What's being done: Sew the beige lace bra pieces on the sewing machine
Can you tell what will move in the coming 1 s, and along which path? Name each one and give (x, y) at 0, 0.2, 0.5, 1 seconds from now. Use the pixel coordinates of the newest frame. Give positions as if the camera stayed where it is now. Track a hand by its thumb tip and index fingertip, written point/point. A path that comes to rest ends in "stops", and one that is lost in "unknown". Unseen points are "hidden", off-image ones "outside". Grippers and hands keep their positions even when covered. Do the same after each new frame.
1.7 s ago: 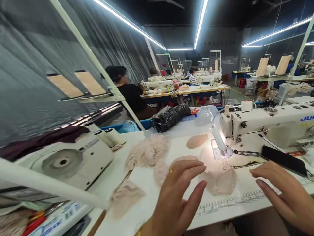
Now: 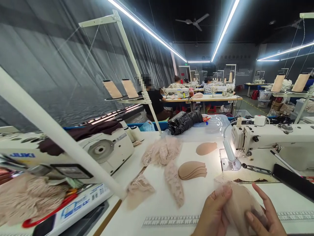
beige lace bra cup piece: (241, 208) (241, 204) (239, 196) hidden

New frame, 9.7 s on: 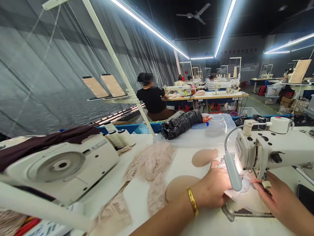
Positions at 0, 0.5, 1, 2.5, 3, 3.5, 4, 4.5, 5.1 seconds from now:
beige lace bra cup piece: (244, 195) (244, 194) (242, 189) (226, 168) (222, 163) stops
beige lace bra cup piece: (156, 195) (156, 195) (156, 195) (156, 195) (164, 231) outside outside outside outside
left hand: (228, 192)/(228, 194) (226, 195)/(227, 195) (229, 193)/(229, 195) (236, 187)/(234, 189) (167, 208)/(165, 194) outside outside outside (186, 194)/(191, 189)
right hand: (258, 184)/(254, 184) (258, 183)/(254, 184) (258, 187)/(254, 185) (253, 190)/(244, 188) unknown

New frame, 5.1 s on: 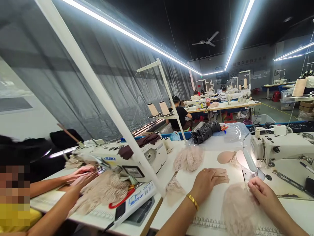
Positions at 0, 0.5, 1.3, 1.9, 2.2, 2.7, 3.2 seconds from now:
beige lace bra cup piece: (239, 208) (239, 217) (248, 194) (226, 173) stops
beige foam bra pad: (220, 176) (237, 191) (241, 182) (249, 183) (252, 186) stops
left hand: (216, 178)/(219, 175) (230, 178)/(234, 180) (241, 176)/(234, 177) (243, 187)/(239, 189) (245, 185)/(243, 188) (248, 184)/(248, 186) (248, 184)/(249, 186)
right hand: (247, 181)/(250, 191) (256, 176)/(249, 186) (258, 173)/(249, 177) unknown

